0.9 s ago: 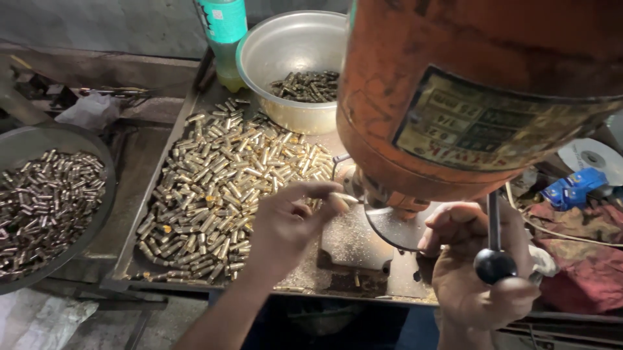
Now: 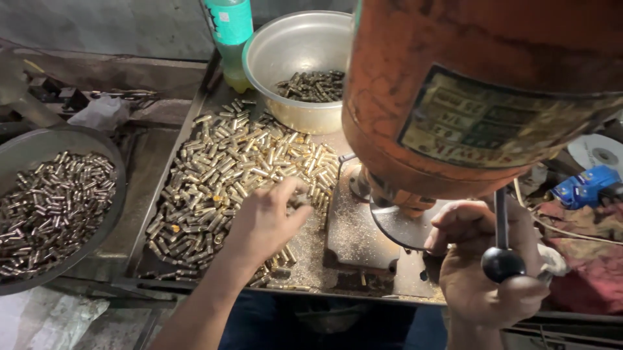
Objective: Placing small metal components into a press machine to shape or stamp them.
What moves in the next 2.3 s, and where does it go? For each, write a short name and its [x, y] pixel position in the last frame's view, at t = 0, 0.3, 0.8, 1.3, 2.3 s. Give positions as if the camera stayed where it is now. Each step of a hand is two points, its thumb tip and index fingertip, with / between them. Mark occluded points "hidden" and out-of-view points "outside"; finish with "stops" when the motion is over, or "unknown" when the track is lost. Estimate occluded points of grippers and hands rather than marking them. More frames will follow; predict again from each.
press lever with black ball knob: [502, 264] [508, 265] [495, 262] [465, 236] [510, 269]
left hand: [302, 202]/[299, 195] [359, 214]/[360, 201] [368, 212]/[364, 197] [369, 215]/[366, 201] [284, 196]/[280, 204]
right hand: [550, 293]/[488, 193] [555, 302]/[494, 175] [526, 271]/[476, 196] [473, 236]/[485, 194] [565, 323]/[496, 175]

